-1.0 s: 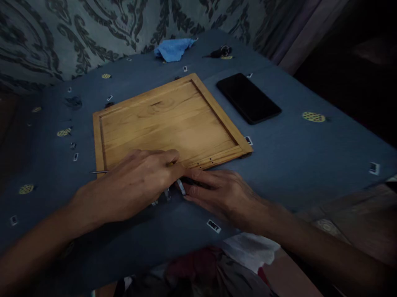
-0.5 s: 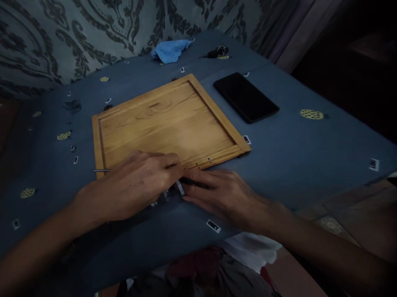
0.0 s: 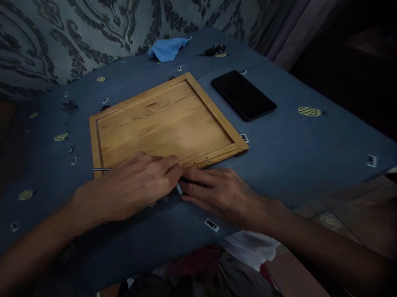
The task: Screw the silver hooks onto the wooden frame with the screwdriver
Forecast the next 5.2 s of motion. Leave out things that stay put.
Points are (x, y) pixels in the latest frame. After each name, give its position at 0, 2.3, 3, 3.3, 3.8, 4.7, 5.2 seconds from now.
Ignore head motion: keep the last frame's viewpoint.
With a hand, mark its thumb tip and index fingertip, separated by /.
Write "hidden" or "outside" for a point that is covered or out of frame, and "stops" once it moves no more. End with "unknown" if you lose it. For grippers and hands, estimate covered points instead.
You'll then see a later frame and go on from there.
yellow and black screwdriver: (104, 170) hidden (150, 141) (150, 145) (131, 136) (152, 151) (149, 154)

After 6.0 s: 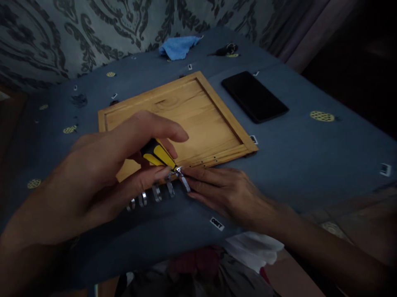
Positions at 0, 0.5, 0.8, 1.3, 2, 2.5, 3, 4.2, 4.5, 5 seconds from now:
yellow and black screwdriver: (162, 156) (165, 160) (164, 158) (163, 156) (167, 150) (167, 144) (170, 145) (155, 139) (157, 140) (163, 143)
left hand: (170, 170)/(186, 140) (194, 177)/(172, 160) (195, 171)/(166, 169) (187, 162)/(188, 152) (184, 166)/(182, 152) (179, 163)/(187, 132) (179, 165)/(187, 138) (176, 154)/(165, 139) (178, 159)/(175, 141) (184, 157)/(173, 146)

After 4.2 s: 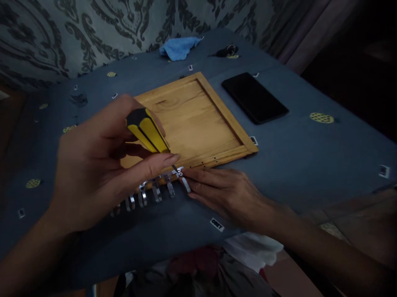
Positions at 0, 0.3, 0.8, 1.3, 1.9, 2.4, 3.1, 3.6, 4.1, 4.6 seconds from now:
yellow and black screwdriver: (154, 139) (157, 139) (162, 143) (167, 140) (165, 134) (162, 133) (161, 132) (158, 131) (162, 138) (157, 137)
left hand: (176, 154)/(164, 138) (178, 158)/(175, 140) (184, 157)/(173, 146) (175, 154)/(181, 106) (173, 142)/(180, 113) (170, 140)/(178, 117) (176, 142)/(177, 118) (173, 140)/(176, 112) (167, 146)/(185, 115) (165, 146)/(176, 114)
right hand: (190, 191)/(181, 187) (190, 190)/(183, 187) (189, 190)/(183, 187) (189, 189)/(183, 186) (190, 189)/(180, 184) (190, 190)/(174, 183) (188, 191)/(169, 184) (188, 191)/(176, 186) stops

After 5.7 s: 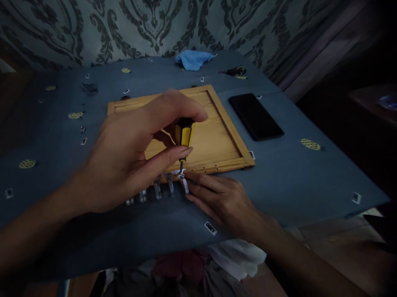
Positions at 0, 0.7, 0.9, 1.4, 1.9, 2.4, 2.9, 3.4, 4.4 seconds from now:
yellow and black screwdriver: (184, 139) (177, 127) (180, 134) (183, 139) (184, 141) (176, 127) (184, 139) (187, 142) (183, 142)
left hand: (189, 147)/(204, 120) (185, 138)/(198, 108) (186, 146)/(200, 118) (186, 148)/(205, 121) (192, 151)/(212, 126) (187, 141)/(198, 105) (190, 151)/(208, 125) (197, 152)/(215, 131) (189, 149)/(206, 134)

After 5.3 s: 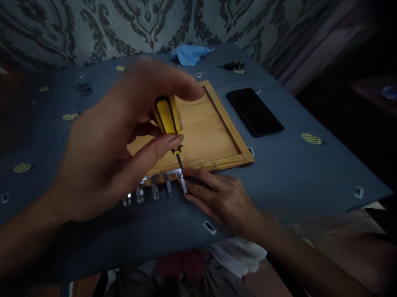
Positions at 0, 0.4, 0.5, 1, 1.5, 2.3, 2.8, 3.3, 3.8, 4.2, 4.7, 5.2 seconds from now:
yellow and black screwdriver: (171, 125) (174, 135) (176, 136) (177, 138) (174, 137) (174, 137) (181, 146) (173, 142) (170, 134) (172, 137) (180, 141) (172, 135)
left hand: (176, 138)/(197, 95) (179, 144)/(202, 118) (177, 148)/(201, 122) (181, 145)/(207, 125) (184, 143)/(201, 124) (179, 146)/(202, 125) (196, 155)/(209, 134) (178, 147)/(200, 123) (180, 142)/(190, 120) (182, 144)/(198, 126) (191, 149)/(213, 132) (179, 144)/(196, 113)

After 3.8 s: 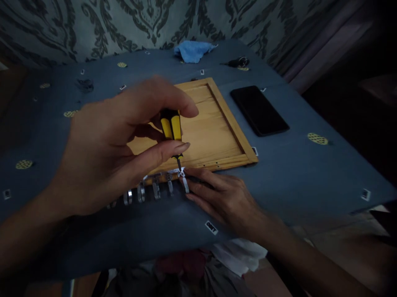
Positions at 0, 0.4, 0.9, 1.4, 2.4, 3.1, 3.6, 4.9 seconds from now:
yellow and black screwdriver: (174, 132) (176, 135) (184, 139) (175, 133) (179, 136) (177, 136) hidden (184, 142)
left hand: (184, 141)/(195, 118) (185, 142)/(204, 124) (195, 148)/(219, 130) (183, 142)/(203, 109) (193, 147)/(201, 126) (185, 142)/(199, 121) unknown

